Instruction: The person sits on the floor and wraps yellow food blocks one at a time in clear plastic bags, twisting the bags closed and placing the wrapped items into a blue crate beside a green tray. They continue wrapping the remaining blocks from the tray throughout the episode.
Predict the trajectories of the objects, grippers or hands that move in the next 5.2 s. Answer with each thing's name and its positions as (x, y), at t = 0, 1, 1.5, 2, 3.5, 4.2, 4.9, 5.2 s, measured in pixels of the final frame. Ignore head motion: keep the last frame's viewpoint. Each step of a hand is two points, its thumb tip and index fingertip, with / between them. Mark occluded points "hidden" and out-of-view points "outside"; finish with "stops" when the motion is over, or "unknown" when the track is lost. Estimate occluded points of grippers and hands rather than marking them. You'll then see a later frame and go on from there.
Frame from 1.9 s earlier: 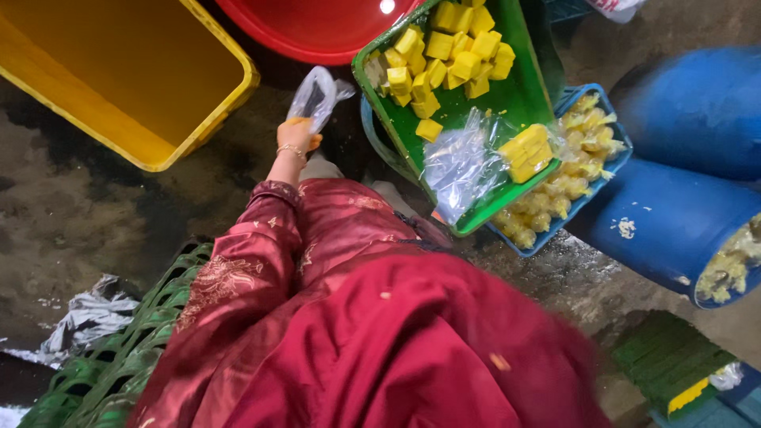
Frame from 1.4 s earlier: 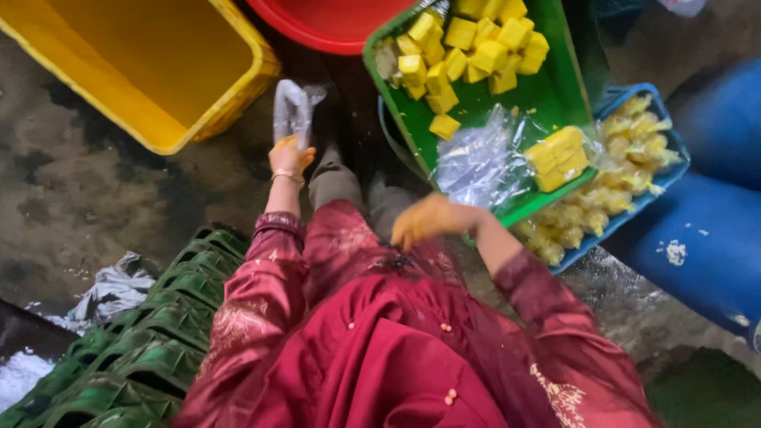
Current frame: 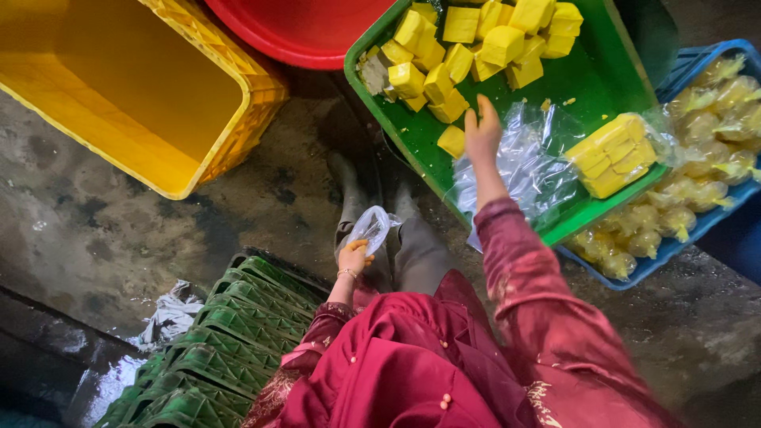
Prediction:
clear plastic bag: (372, 228) (368, 233) (369, 233) (370, 234) (367, 233) (471, 107) (485, 188) (491, 184)
yellow tofu block: (449, 107) (489, 113) (492, 114) (492, 119) (487, 133) (512, 181) (591, 265) (597, 286)
yellow tofu block: (438, 84) (438, 84) (444, 86) (478, 115) (479, 140) (483, 178) (551, 235) (544, 235)
left hand: (369, 233)/(376, 228) (369, 235)/(373, 233) (368, 235)/(373, 233) (368, 237)/(373, 234) (363, 237)/(368, 237) (510, 193)/(467, 135) (463, 201)/(455, 185) (484, 199)/(484, 194)
right hand: (464, 101)/(476, 82) (487, 106)/(502, 107) (433, 70)/(466, 77) (485, 108)/(492, 92) (475, 157)/(484, 109) (493, 201)/(505, 155) (605, 265)/(575, 224) (596, 287)/(582, 227)

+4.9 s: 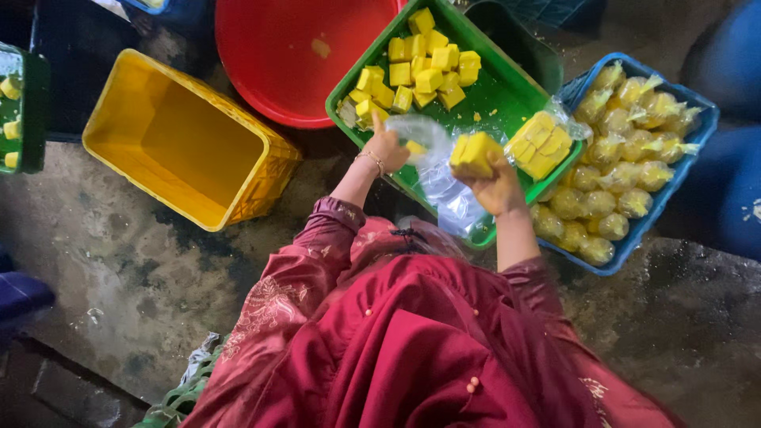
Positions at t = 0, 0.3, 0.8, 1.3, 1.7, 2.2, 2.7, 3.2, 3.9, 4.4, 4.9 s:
clear plastic bag: (419, 139) (416, 128) (437, 123) (452, 141) (463, 141) (472, 130) (490, 143) (442, 144) (388, 151) (359, 161) (306, 176)
yellow tofu block: (480, 153) (458, 136) hidden hidden hidden hidden hidden hidden hidden hidden hidden
yellow tofu block: (464, 155) (439, 133) hidden hidden hidden hidden hidden hidden hidden hidden hidden
left hand: (404, 148)/(400, 143) (412, 138)/(415, 139) (417, 148)/(438, 121) (423, 111)/(439, 60) (459, 102)/(465, 95) (440, 187)/(424, 118) (445, 198)/(452, 189) (439, 190)/(441, 178) (390, 158)/(389, 155) (350, 178)/(358, 160) (301, 192)/(306, 172)
right hand: (492, 154)/(474, 139) (464, 144)/(454, 118) (420, 130)/(435, 119) (435, 127)/(443, 111) (438, 134)/(461, 108) (484, 131)/(476, 106) (510, 145)/(514, 118) (456, 135)/(453, 114) (385, 160)/(385, 153) (392, 137)/(390, 130) (356, 120)/(358, 98)

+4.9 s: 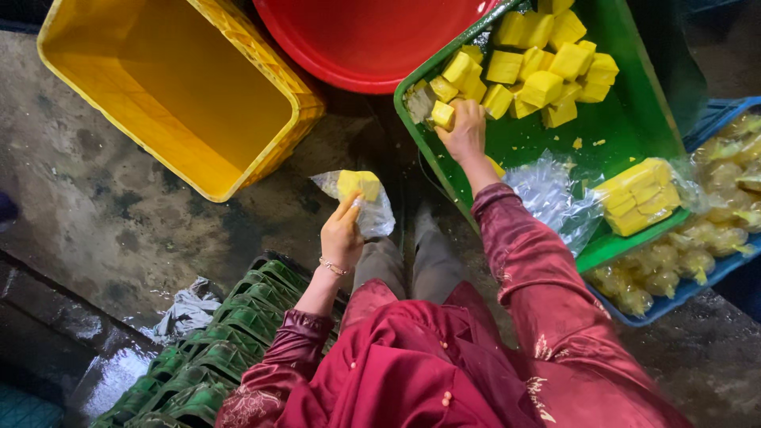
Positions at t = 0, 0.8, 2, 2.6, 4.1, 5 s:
clear plastic bag: (360, 202) (384, 208) (384, 215) (451, 196) (464, 136) (515, 185)
yellow tofu block: (442, 115) (517, 163) (523, 163) (506, 159) hidden hidden
yellow tofu block: (449, 129) (449, 129) (511, 159) (493, 157) hidden hidden
left hand: (351, 222)/(362, 198) (367, 229)/(380, 209) (365, 234)/(381, 215) (431, 225)/(452, 210) (462, 167)/(477, 133) (534, 260)/(555, 237)
right hand: (433, 125)/(446, 99) (479, 142)/(489, 131) (517, 151)/(521, 147) (486, 148)/(513, 141) (444, 127)/(450, 123) (503, 203)/(511, 195)

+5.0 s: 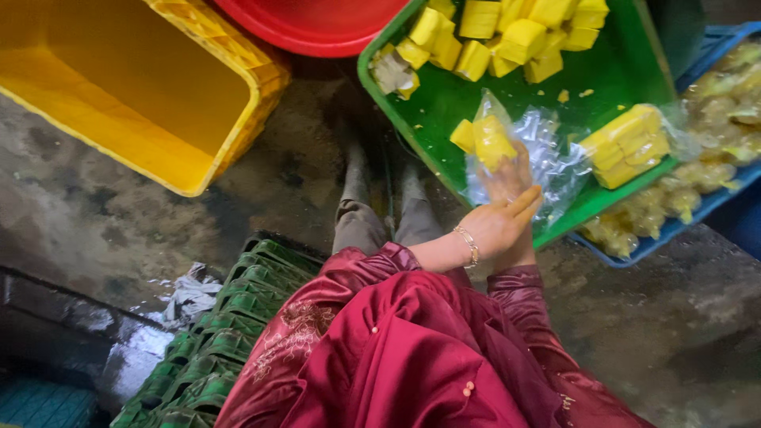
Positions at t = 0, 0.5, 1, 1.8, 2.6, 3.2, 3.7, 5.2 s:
clear plastic bag: (496, 145) (552, 133) (570, 127) (548, 103) (553, 108) (540, 125) (547, 126) (540, 127)
yellow tofu block: (472, 61) (472, 61) (472, 61) (472, 61) (472, 61) (472, 61) (472, 61) (472, 83)
left hand: (517, 223)/(538, 198) (560, 185)/(580, 153) (552, 71)/(547, 83) (509, 69)/(510, 83) (540, 106)/(547, 95) (568, 159)/(571, 146) (550, 141)/(562, 138) (539, 173)/(566, 156)
right hand: (486, 163)/(493, 153) (542, 126)/(555, 113) (566, 121)/(570, 104) (512, 89)/(530, 83) (517, 104)/(505, 104) (515, 123)/(514, 128) (584, 212)/(574, 202) (463, 80)/(486, 64)

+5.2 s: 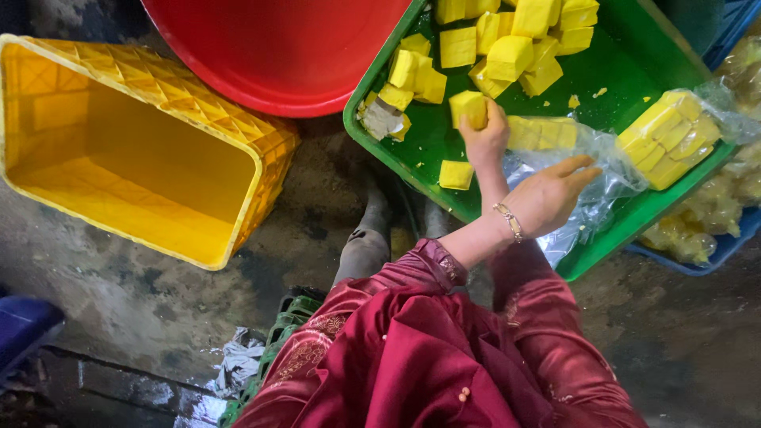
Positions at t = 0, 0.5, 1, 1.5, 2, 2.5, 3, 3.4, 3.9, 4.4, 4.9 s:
yellow tofu block: (468, 109) (454, 134) (457, 131) (461, 127) (461, 127) (464, 127) (465, 129) (455, 130) (437, 134) (431, 132) (448, 143)
yellow tofu block: (430, 86) (430, 86) (429, 83) (439, 101) (450, 91) stops
yellow tofu block: (408, 69) (408, 69) (408, 69) (408, 69) (490, 116) (469, 116) (466, 121) (453, 124) (429, 132) (423, 131) (444, 140)
left hand: (571, 193)/(600, 168) (579, 194)/(606, 168) (584, 187)/(612, 164) (582, 193)/(610, 171) (593, 194)/(618, 175) (584, 201)/(612, 179) (584, 203)/(612, 180) (578, 206)/(609, 192) (574, 211)/(610, 188) (579, 206)/(608, 199) (562, 213)/(601, 198)
right hand: (460, 108)/(481, 86) (449, 134)/(454, 115) (428, 78)/(428, 52) (428, 102)/(438, 72) (482, 126)/(497, 106) (456, 140)/(467, 105) (460, 132)/(483, 100) (446, 124)/(479, 105) (424, 143)/(438, 114) (413, 145)/(423, 117) (440, 143)/(446, 124)

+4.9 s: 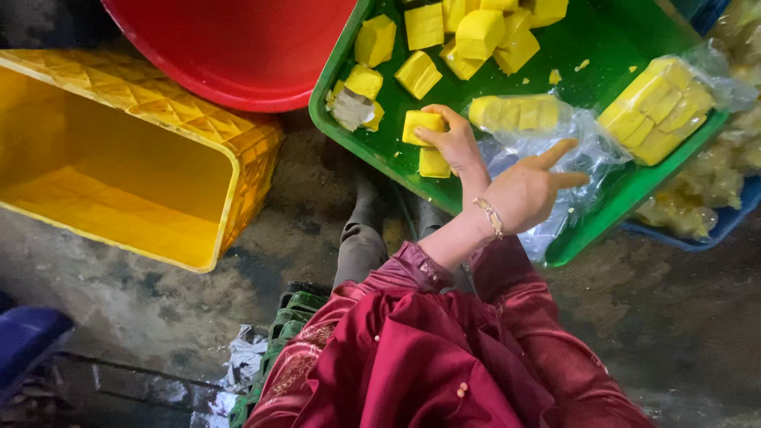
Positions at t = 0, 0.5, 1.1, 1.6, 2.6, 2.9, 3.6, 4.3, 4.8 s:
clear plastic bag: (537, 122) (537, 122) (537, 124) (551, 119) (552, 130) (538, 145) (514, 113) (512, 128) (417, 172)
yellow tofu block: (423, 128) (524, 230) (581, 143) hidden hidden hidden hidden hidden hidden
yellow tofu block: (420, 125) (499, 222) (552, 142) hidden hidden hidden hidden hidden hidden
left hand: (545, 195)/(584, 176) (521, 179)/(555, 143) (552, 183)/(586, 120) (580, 185)/(607, 128) (590, 190)/(624, 151) (565, 189)/(613, 156) (565, 154)/(563, 150) (533, 182)/(554, 163) (405, 215)/(429, 178)
right hand: (414, 128)/(421, 108) (528, 231)/(521, 198) (571, 151)/(579, 124) (549, 121)/(570, 90) (582, 166)/(595, 113) (562, 194)/(584, 160) (522, 151)/(511, 135) (516, 167)/(503, 156) (542, 37)/(540, 24)

